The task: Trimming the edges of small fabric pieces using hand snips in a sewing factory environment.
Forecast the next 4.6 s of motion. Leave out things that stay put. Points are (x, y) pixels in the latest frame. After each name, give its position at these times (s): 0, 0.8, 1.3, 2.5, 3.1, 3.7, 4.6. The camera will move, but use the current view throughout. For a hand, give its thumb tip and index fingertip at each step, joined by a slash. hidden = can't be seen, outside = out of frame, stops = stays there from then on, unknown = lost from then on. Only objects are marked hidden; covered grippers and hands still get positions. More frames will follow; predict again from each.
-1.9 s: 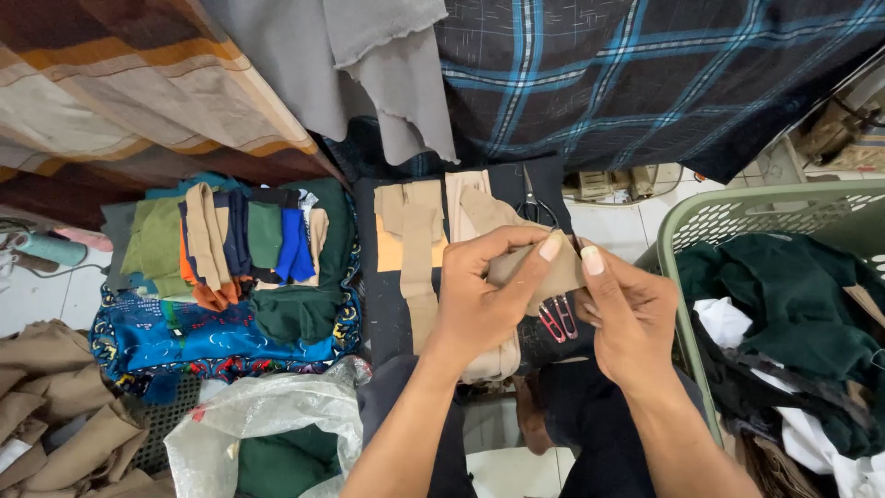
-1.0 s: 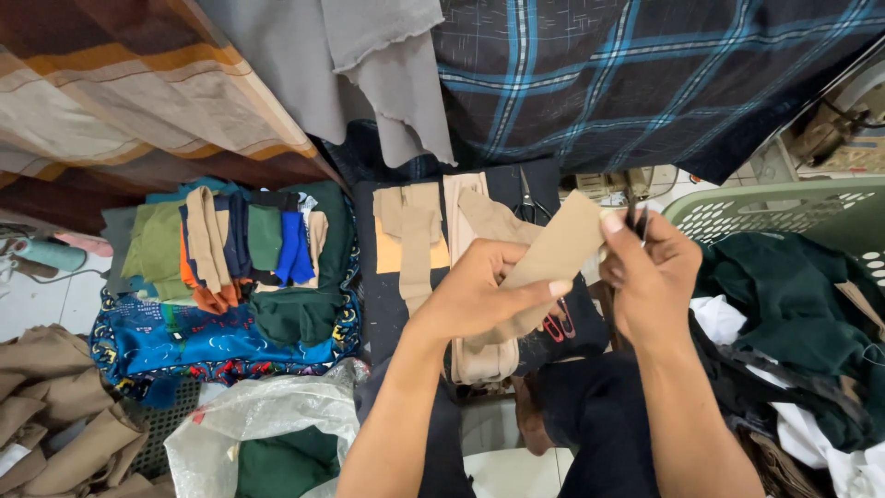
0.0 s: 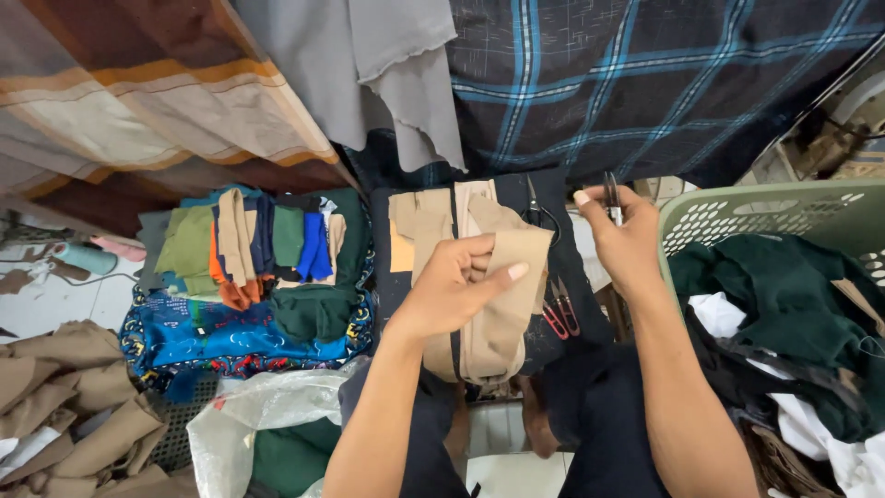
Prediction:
black thread snips: (613, 201) (541, 226) (526, 232) (546, 249) (545, 196) (427, 233) (439, 282)
long beige fabric strip: (512, 277) (497, 301) (481, 303) (503, 302) (496, 307) (411, 309) (382, 361)
left hand: (514, 272)/(525, 252) (502, 301)/(510, 286) (496, 318)/(492, 297) (499, 284)/(499, 280) (508, 396)/(513, 399) (396, 276)/(399, 272) (353, 306)/(356, 292)
right hand: (580, 193)/(584, 193) (501, 234)/(503, 226) (488, 258)/(489, 224) (500, 253)/(501, 253) (501, 194)/(520, 230) (386, 248)/(382, 252) (380, 295)/(382, 292)

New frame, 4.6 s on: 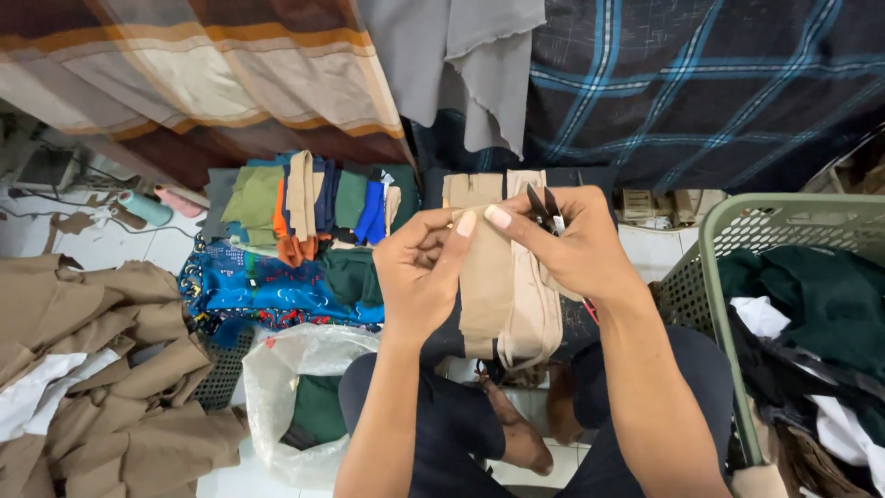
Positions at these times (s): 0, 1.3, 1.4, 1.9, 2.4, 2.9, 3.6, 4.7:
black thread snips: (546, 210) (517, 238) (512, 223) (508, 177) (506, 173) (499, 183) (496, 184) (499, 175)
long beige fabric strip: (484, 277) (459, 293) (458, 285) (470, 237) (478, 230) (478, 227) (480, 243) (482, 262)
left hand: (466, 224)/(467, 214) (455, 251)/(458, 246) (452, 236)/(455, 230) (465, 183)/(467, 181) (475, 189)/(473, 181) (491, 248)/(479, 234) (482, 273)/(476, 281) (486, 355)/(488, 363)
right hand: (490, 217)/(492, 216) (472, 244)/(477, 249) (473, 229)/(475, 234) (479, 177)/(481, 178) (490, 178)/(490, 180) (486, 187)/(488, 188) (487, 199)/(492, 195) (483, 181)/(489, 179)

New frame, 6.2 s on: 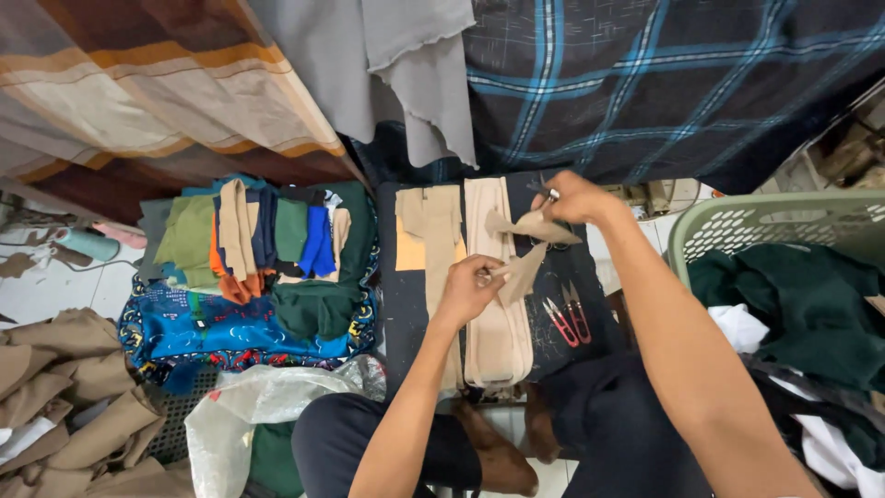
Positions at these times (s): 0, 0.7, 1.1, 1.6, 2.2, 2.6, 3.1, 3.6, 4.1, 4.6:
black thread snips: (548, 194) (559, 176) (582, 170) (598, 174) (616, 157) (604, 161) (591, 175) (601, 157) (613, 164) (641, 155)
wide beige fabric piece: (528, 243) (538, 229) (529, 230) (533, 225) (547, 230) (548, 219) (545, 193) (544, 218) (549, 192) (543, 173)
left hand: (503, 279)/(501, 269) (537, 241)/(505, 197) (518, 208)/(523, 204) (536, 221)/(529, 214) (560, 291)/(553, 268) (551, 274)/(558, 238) (569, 208)/(558, 176) (567, 231)/(551, 198) (550, 151)/(555, 152) (533, 139)/(540, 133)
right hand: (540, 219)/(536, 210) (541, 201)/(534, 187) (557, 183)/(557, 175) (565, 194)/(575, 190) (576, 160)/(581, 158) (576, 162)/(577, 162) (555, 198)/(544, 149) (564, 156)/(572, 179) (567, 175)/(579, 178) (584, 166)/(592, 163)

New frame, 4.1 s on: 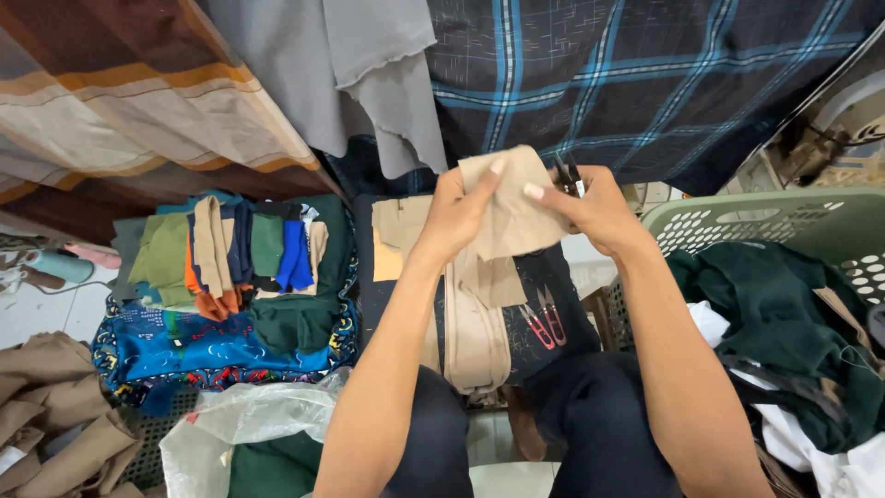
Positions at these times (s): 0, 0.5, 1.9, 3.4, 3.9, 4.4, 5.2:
black thread snips: (570, 177) (596, 168) (556, 192) (578, 193) (591, 182) (569, 198) (575, 190)
wide beige fabric piece: (512, 205) (505, 187) (495, 234) (498, 224) (487, 223) (483, 218) (483, 211)
left hand: (508, 167)/(514, 167) (489, 157)/(497, 150) (477, 215)/(453, 247) (506, 188)/(498, 180) (503, 203)/(490, 185) (502, 210)/(484, 190) (518, 232)/(510, 209)
right hand: (528, 188)/(540, 191) (543, 180)/(551, 176) (515, 207)/(512, 194) (536, 209)/(538, 203) (544, 193)/(543, 193) (534, 221)/(535, 217) (533, 200)/(534, 205)

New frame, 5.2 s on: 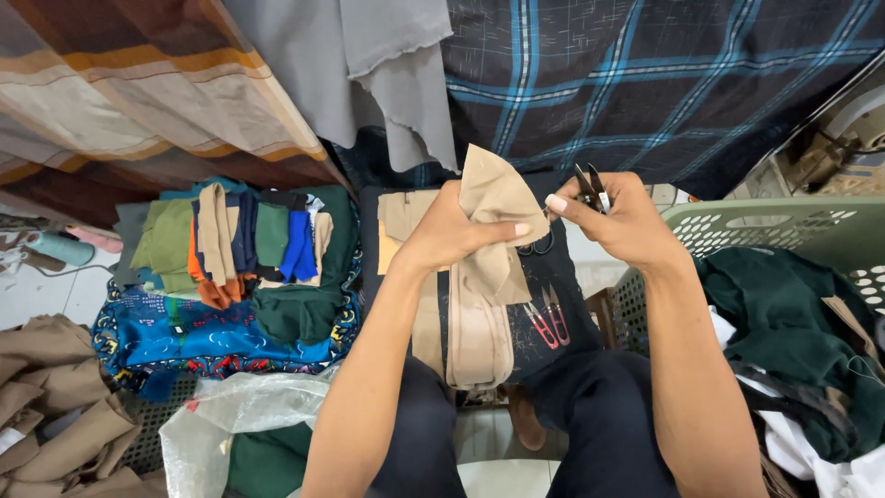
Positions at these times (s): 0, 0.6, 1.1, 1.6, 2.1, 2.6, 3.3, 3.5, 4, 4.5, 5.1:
black thread snips: (592, 190) (588, 195) (610, 199) (574, 206) (607, 224) (628, 212) (579, 210) (576, 210) (574, 207) (575, 207) (599, 215)
wide beige fabric piece: (498, 208) (489, 199) (490, 203) (486, 209) (498, 219) (511, 222) (498, 216) stops
left hand: (533, 230)/(525, 207) (535, 218)/(519, 186) (538, 213)/(525, 196) (538, 219)/(511, 221) (538, 234)/(476, 217) (552, 241)/(530, 225) (538, 214)/(522, 234) (538, 210)/(516, 241) (543, 210)/(534, 232) (545, 212)/(540, 228) (540, 207)/(522, 238)
right hand: (548, 198)/(550, 204) (544, 213)/(544, 198) (572, 205)/(557, 185) (592, 217)/(567, 193) (571, 221)/(577, 246) (591, 202)/(591, 228) (594, 213)/(565, 201) (588, 208)/(572, 238) (581, 205)/(577, 247) (580, 206)/(561, 218) (588, 228)/(574, 205)

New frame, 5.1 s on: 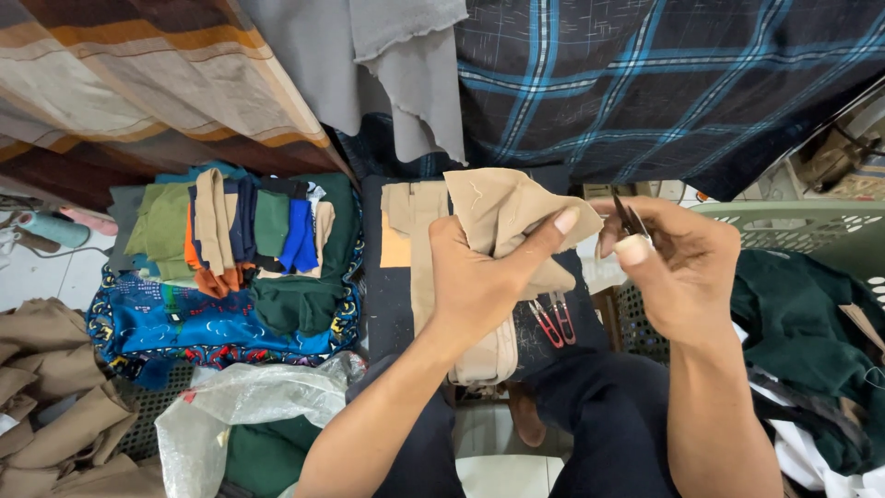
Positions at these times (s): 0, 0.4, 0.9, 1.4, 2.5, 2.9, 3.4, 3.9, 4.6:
black thread snips: (631, 221) (640, 225) (638, 229) (648, 235) (658, 232) (633, 249) (637, 249) (647, 254) (600, 238)
wide beige fabric piece: (517, 221) (514, 219) (518, 222) (516, 226) (557, 296) (571, 290) (548, 303) (556, 276) (565, 277)
left hand: (568, 213)/(546, 246) (565, 213)/(559, 221) (592, 234)/(568, 245) (568, 220)/(558, 226) (579, 309)/(592, 269) (553, 261)/(583, 214) (576, 248)/(566, 265) (554, 231)/(547, 239) (564, 243)/(555, 235)
right hand: (618, 236)/(601, 208) (606, 221)/(608, 232) (604, 224)/(606, 235) (614, 234)/(612, 237) (620, 230)/(620, 253) (597, 246)/(600, 261) (591, 260)/(596, 245) (595, 248)/(602, 265) (618, 245)/(585, 224)

